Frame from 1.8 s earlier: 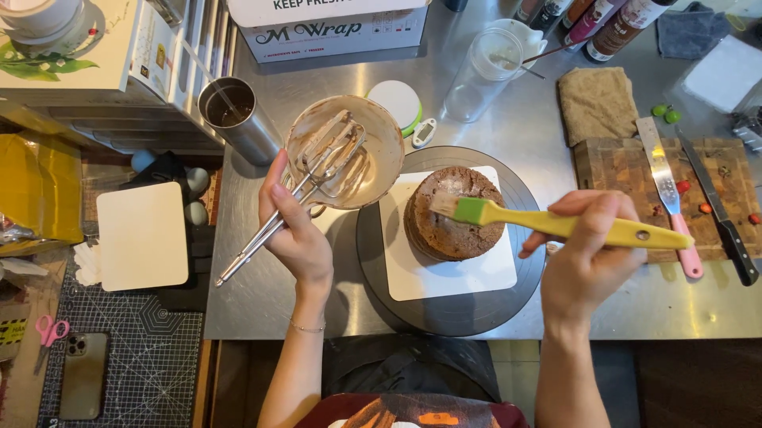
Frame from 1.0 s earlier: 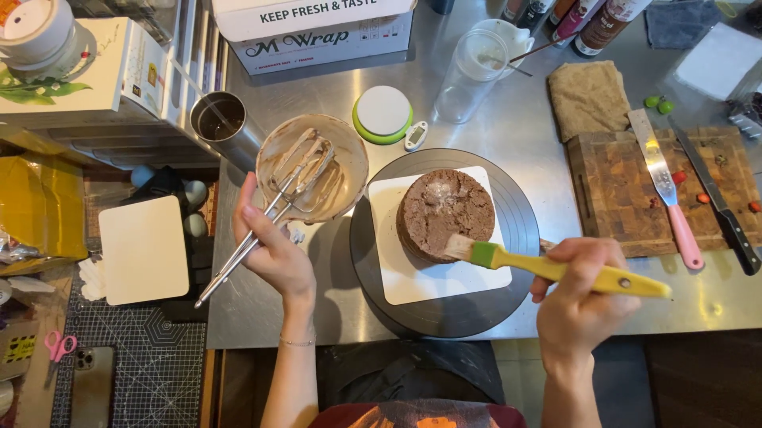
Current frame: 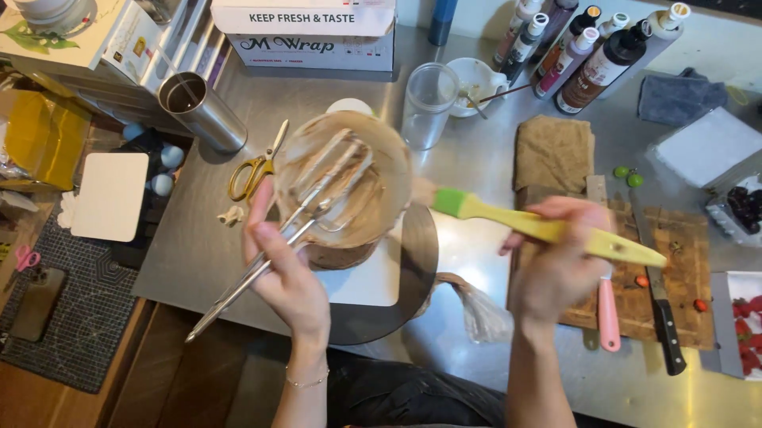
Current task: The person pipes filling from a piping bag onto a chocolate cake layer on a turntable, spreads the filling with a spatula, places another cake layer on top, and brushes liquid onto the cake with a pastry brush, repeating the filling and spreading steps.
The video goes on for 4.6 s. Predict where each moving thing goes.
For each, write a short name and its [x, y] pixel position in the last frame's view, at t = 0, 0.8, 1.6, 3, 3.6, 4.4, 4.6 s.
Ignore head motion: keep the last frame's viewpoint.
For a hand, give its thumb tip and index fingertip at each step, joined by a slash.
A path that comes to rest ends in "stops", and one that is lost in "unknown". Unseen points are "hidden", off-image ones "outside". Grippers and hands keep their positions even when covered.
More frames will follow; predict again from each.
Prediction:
yellow pastry brush with green head: [536, 226] [501, 194] stops
small clear bowl: [343, 178] [466, 168] [464, 159] stops
metal mixer beaters: [292, 226] [450, 197] [448, 165] stops
piping bag with chocolate filling: [470, 306] [470, 306] [583, 208] [367, 219] [374, 212] [416, 234] [430, 240]
left hand: [263, 226]/[265, 188] [452, 195]/[428, 183] [541, 295]/[529, 257] outside/[212, 408] [191, 298]/[174, 281] stops
right hand: [589, 215]/[553, 216] [506, 210]/[520, 199] [580, 326]/[630, 310] [312, 173]/[318, 223] [322, 162]/[327, 205] [364, 187]/[369, 226] [369, 190]/[376, 228]

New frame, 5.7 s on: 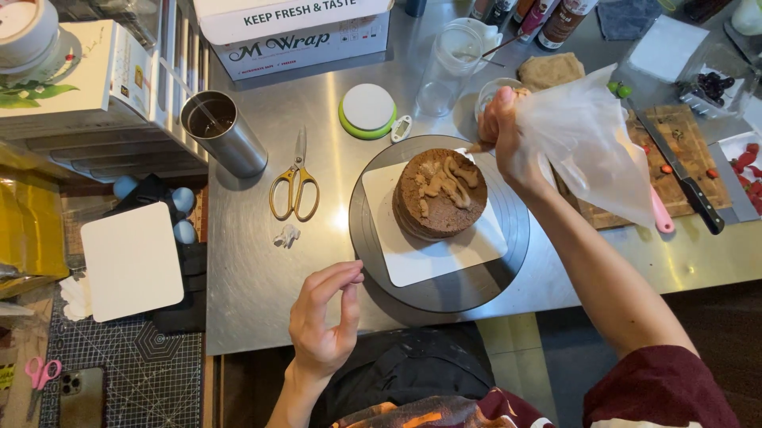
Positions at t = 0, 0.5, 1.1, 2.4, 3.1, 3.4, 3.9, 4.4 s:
piping bag with chocolate filling: [566, 137] outside [569, 172] [430, 78] [625, 258] [686, 292] [686, 292] [665, 338]
pink-handled spatula: [658, 212] [658, 212] [658, 212] [658, 212] [658, 212] [660, 166] [757, 186] outside
left hand: [354, 284]/[350, 271] [388, 297]/[389, 281] [349, 373]/[344, 360] [297, 311]/[300, 299] [357, 296]/[328, 287] [357, 314]/[327, 311] [520, 298]/[518, 296] [577, 290]/[572, 303]
right hand: [505, 89]/[498, 127] [613, 81]/[569, 108] [457, 138]/[456, 174] [434, 93]/[421, 84] [560, 258]/[561, 243] [615, 201]/[629, 189] [657, 231]/[656, 229] [710, 298]/[690, 293]

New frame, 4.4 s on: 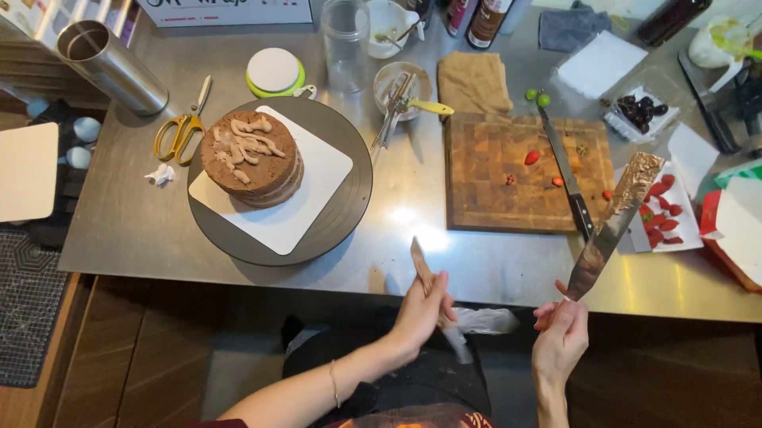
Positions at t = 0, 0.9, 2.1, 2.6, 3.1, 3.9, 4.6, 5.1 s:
piping bag with chocolate filling: [450, 311] [390, 205] stops
pink-handled spatula: [599, 250] [344, 191] [342, 203] [326, 200] [395, 160] [352, 126] [369, 118] [351, 136]
round dark turntable: [281, 182] [279, 177] [265, 170] [266, 169] [275, 181] [290, 165] [283, 169] [270, 172]
chocolate layer cake: [251, 157] [249, 161] [263, 160] [261, 162] [258, 174] [254, 137] [256, 130] [242, 133]
white square cake board: [273, 184] [272, 187] [265, 174] [266, 173] [275, 190] [281, 168] [275, 164] [257, 170]
left hand: [442, 270]/[442, 285] [227, 234]/[217, 214] [256, 260]/[259, 231] [239, 249]/[240, 224] [205, 214]/[197, 191] [264, 227]/[256, 204] [241, 208]/[230, 183] [245, 221]/[226, 194]
right hand: [559, 297]/[548, 290] [371, 220]/[358, 194] [361, 236]/[358, 207] [351, 219]/[335, 194] [422, 177]/[401, 154] [379, 130]/[352, 120] [391, 132]/[375, 113] [384, 163]/[368, 139]

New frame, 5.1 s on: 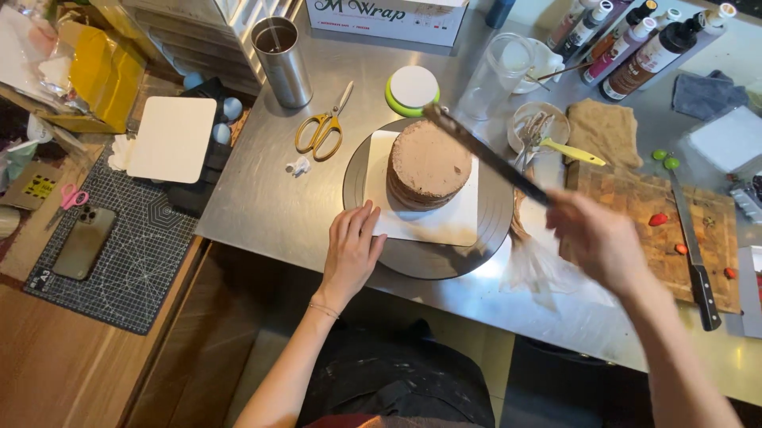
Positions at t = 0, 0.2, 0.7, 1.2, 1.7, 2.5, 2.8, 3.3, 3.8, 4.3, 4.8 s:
pink-handled spatula: [530, 188] [520, 89] [391, 82] [408, 113] [424, 133] [434, 153] [435, 157] [428, 161] [428, 159] [574, 261] [472, 277]
round dark turntable: [427, 199] [427, 199] [421, 195] [415, 191] [415, 196] [417, 195] [419, 192] [421, 189] [429, 190] [425, 194] [418, 177]
chocolate layer cake: [430, 163] [430, 163] [420, 164] [426, 165] [436, 177] [445, 190] [442, 191] [434, 195] [424, 192] [422, 188] [429, 176]
left hand: [384, 236]/[377, 208] [389, 244]/[381, 216] [384, 239]/[378, 212] [398, 231]/[393, 214] [404, 248]/[399, 235] [433, 269]/[432, 254] [414, 263]/[413, 248] [378, 227]/[377, 220] [366, 191]/[369, 180] [359, 190]/[363, 174] [351, 217]/[360, 194]
right hand: [553, 219]/[543, 194] [519, 103]/[523, 90] [386, 123]/[416, 92] [403, 153]/[426, 120] [426, 163]/[445, 133] [435, 189]/[450, 152] [437, 195]/[451, 157] [446, 175]/[447, 164] [442, 185]/[442, 176] [559, 259]/[561, 252] [467, 267]/[468, 261]

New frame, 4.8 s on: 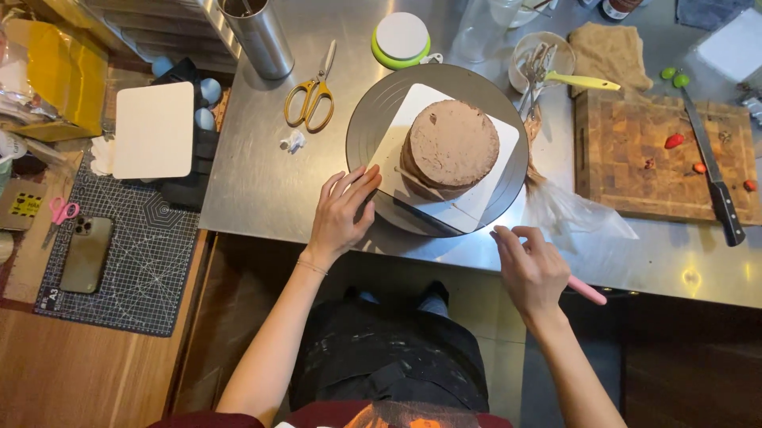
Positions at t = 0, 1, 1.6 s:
pink-handled spatula: [506, 246] [581, 108] [418, 77]
right hand: [499, 237]/[500, 230] [639, 113]/[598, 101] [419, 125]/[449, 85]

